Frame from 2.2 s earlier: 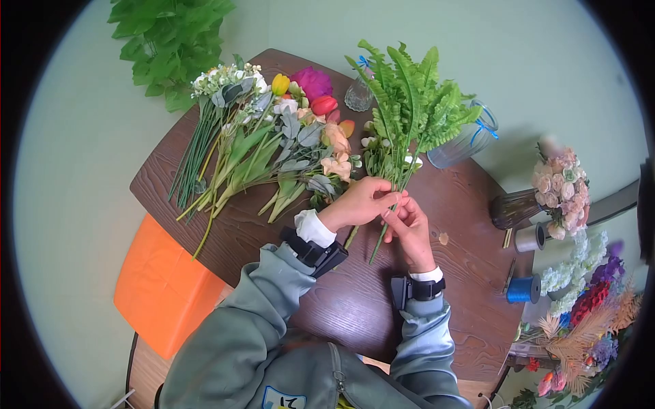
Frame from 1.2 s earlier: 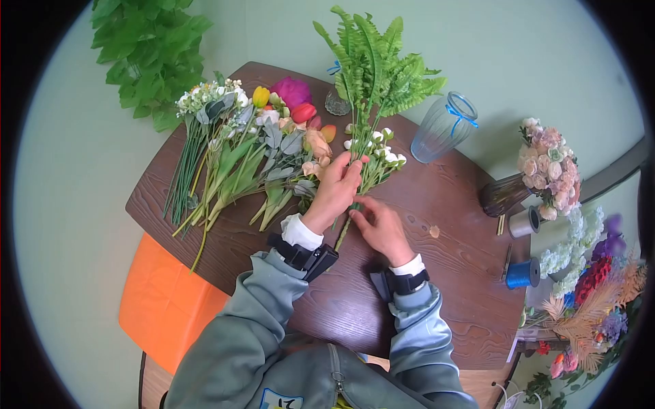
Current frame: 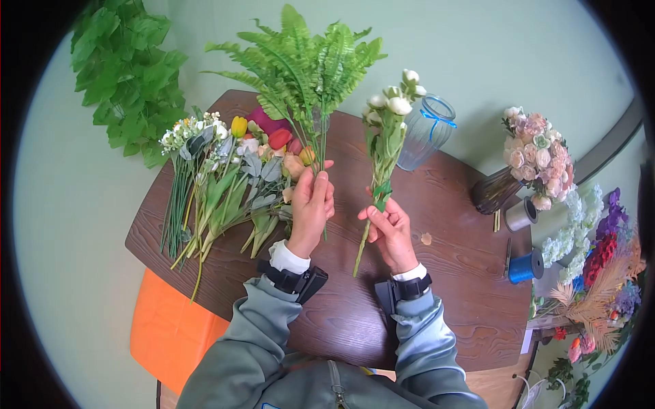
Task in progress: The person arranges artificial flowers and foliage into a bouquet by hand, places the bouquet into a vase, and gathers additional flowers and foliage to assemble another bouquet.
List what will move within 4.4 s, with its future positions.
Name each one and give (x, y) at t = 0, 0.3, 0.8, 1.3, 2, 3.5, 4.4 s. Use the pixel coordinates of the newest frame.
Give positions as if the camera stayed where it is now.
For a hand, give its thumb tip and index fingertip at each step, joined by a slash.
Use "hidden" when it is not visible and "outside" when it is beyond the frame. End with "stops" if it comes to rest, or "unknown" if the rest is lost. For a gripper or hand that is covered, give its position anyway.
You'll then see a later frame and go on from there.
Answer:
green fern bunch: (305, 87) (312, 82) (325, 82) (341, 83) (352, 84) (367, 67) (392, 74)
white bud bunch with green leaves: (388, 138) (398, 133) (407, 138) (400, 128) (400, 130) (390, 123) (409, 134)
left hand: (324, 175)/(330, 164) (329, 177)/(334, 166) (333, 179)/(340, 168) (349, 191)/(360, 183) (349, 197)/(368, 195) (356, 198)/(368, 193) (358, 199)/(374, 192)
right hand: (372, 209)/(366, 190) (368, 209)/(366, 192) (364, 219)/(359, 202) (363, 217)/(363, 200) (361, 217)/(364, 203) (363, 220)/(371, 200) (366, 218)/(366, 207)

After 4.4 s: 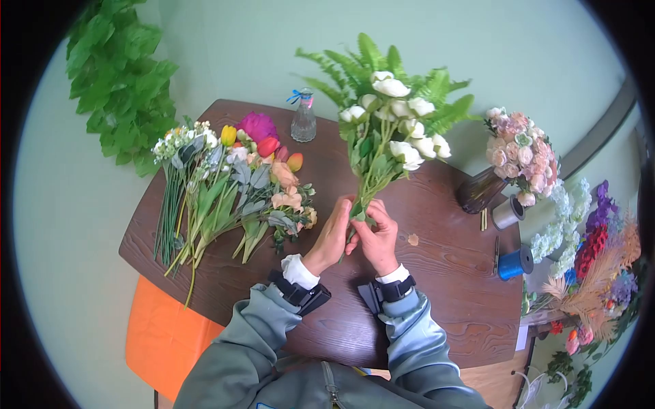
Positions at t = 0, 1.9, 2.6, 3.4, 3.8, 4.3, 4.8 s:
green fern bunch: (374, 82) hidden (436, 102) (455, 143) (457, 132) (448, 118) (451, 110)
white bud bunch with green leaves: (389, 138) hidden (432, 156) (391, 102) (432, 135) (436, 144) (437, 142)
left hand: (344, 202)/(360, 196) (341, 230)/(337, 241) (344, 229)/(344, 230) (340, 224)/(351, 232) (346, 224)/(352, 225) (342, 222)/(347, 223) (350, 227)/(358, 229)

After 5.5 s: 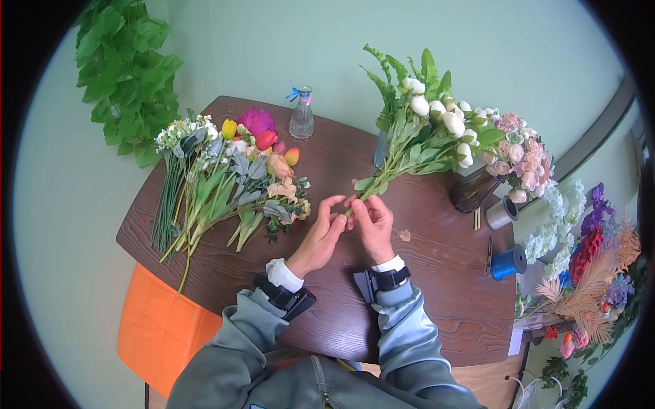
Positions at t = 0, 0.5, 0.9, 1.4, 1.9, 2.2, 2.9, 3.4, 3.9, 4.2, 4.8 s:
green fern bunch: (418, 94) (398, 82) (390, 82) (391, 79) (389, 77) (395, 75) (407, 79) (412, 78) (417, 80) (423, 84) (412, 83)
white bud bunch with green leaves: (428, 135) (431, 128) (417, 130) (410, 127) (407, 125) (414, 127) (423, 125) (432, 122) (433, 124) (435, 138) (424, 123)
peach rose bunch: (269, 184) (269, 184) (269, 184) (269, 184) (269, 184) (280, 158) (341, 115) (369, 133) (371, 142) (358, 148) (375, 160)
left hand: (343, 215)/(349, 205) (346, 219)/(352, 198) (343, 217)/(351, 198) (292, 216)/(289, 206) (220, 221)/(217, 214) (221, 199)/(218, 193) (289, 187)/(301, 178) (337, 205)/(343, 190) (346, 209)/(349, 194) (337, 208)/(343, 203) (348, 215)/(349, 204)
right hand: (356, 202)/(353, 184) (354, 203)/(348, 189) (346, 207)/(345, 207) (350, 204)/(346, 204) (347, 206)/(344, 206) (350, 204)/(346, 203) (351, 203)/(347, 207) (351, 205)/(345, 207) (351, 206)/(347, 208) (353, 208)/(350, 206) (353, 206)/(351, 212)

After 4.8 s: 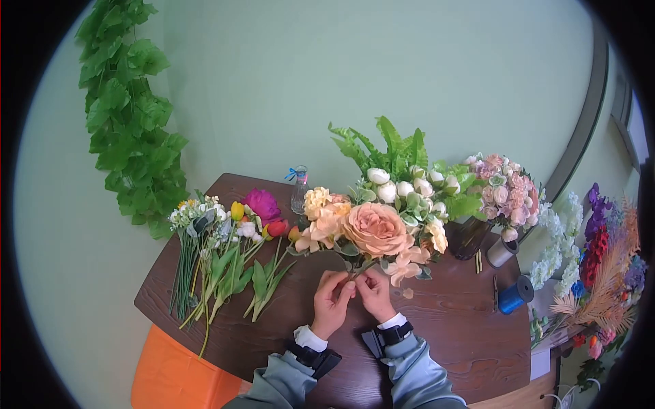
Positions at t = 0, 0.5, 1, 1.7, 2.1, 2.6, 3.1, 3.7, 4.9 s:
green fern bunch: (394, 153) (392, 152) (386, 154) (392, 167) (392, 159) (379, 152) (375, 154) (357, 159) hidden
white bud bunch with green leaves: (409, 189) (406, 190) (399, 183) (410, 190) (411, 194) (397, 186) (410, 188) (399, 180) hidden
peach rose bunch: (370, 230) (365, 231) (360, 219) (369, 214) (371, 228) (367, 233) (386, 236) (393, 218) hidden
left hand: (349, 284)/(349, 275) (352, 285)/(349, 274) (348, 282)/(348, 268) (344, 281)/(346, 264) (348, 287)/(343, 266) (350, 290)/(356, 285) (355, 290)/(359, 274) (351, 290)/(354, 276) (251, 284)/(242, 272)

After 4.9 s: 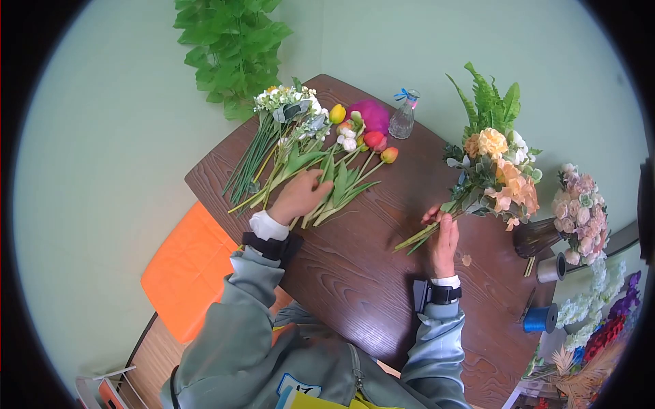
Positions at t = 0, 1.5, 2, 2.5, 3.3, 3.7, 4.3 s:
white bud bunch with green leaves: hidden (525, 155) (531, 162) (531, 164) (524, 163) (526, 165) (522, 168)
peach rose bunch: hidden (506, 186) (512, 190) (510, 187) (496, 201) (496, 205) (489, 192)
white rose bunch with gray leaves: (297, 115) (393, 103) (421, 118) (418, 128) (438, 181) (430, 183) (426, 160)
left hand: (327, 187)/(320, 172) (363, 182)/(375, 182) (394, 198)/(407, 195) (411, 206)/(424, 207) (419, 231)/(426, 222) (416, 230)/(422, 230) (418, 221)/(421, 206)

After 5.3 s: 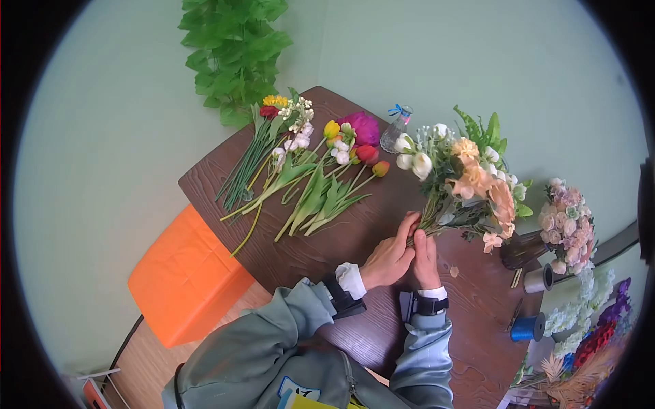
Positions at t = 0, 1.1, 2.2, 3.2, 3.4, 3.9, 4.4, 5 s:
green fern bunch: (481, 135) (480, 132) (487, 132) (499, 143) (512, 148) (508, 147) (500, 145) (489, 150)
white bud bunch with green leaves: (501, 172) (501, 170) (503, 177) (511, 182) (522, 196) (515, 208) (512, 201) (497, 208)
peach rose bunch: (479, 189) (478, 185) (467, 197) (482, 195) (489, 209) (462, 223) (463, 213) (435, 231)
white rose bunch with gray leaves: (425, 164) (423, 156) (400, 153) (423, 151) (427, 153) (393, 164) (396, 156) (369, 166)
small cream blossom sprig: (298, 112) (298, 112) (306, 100) (321, 77) (355, 90) (433, 120) (433, 126) (398, 120)
left hand: (410, 247)/(412, 211) (376, 235)/(377, 218) (272, 152)/(276, 154) (353, 200)/(363, 196) (361, 188)/(370, 182) (399, 211)/(405, 211) (403, 229)/(408, 221) (386, 225)/(387, 218)
right hand: (419, 231)/(408, 221) (424, 229)/(408, 231) (417, 231)/(404, 231) (427, 230)/(409, 235) (429, 233)/(410, 236) (411, 240)/(404, 238) (412, 240)/(402, 239) (400, 250)/(404, 235)

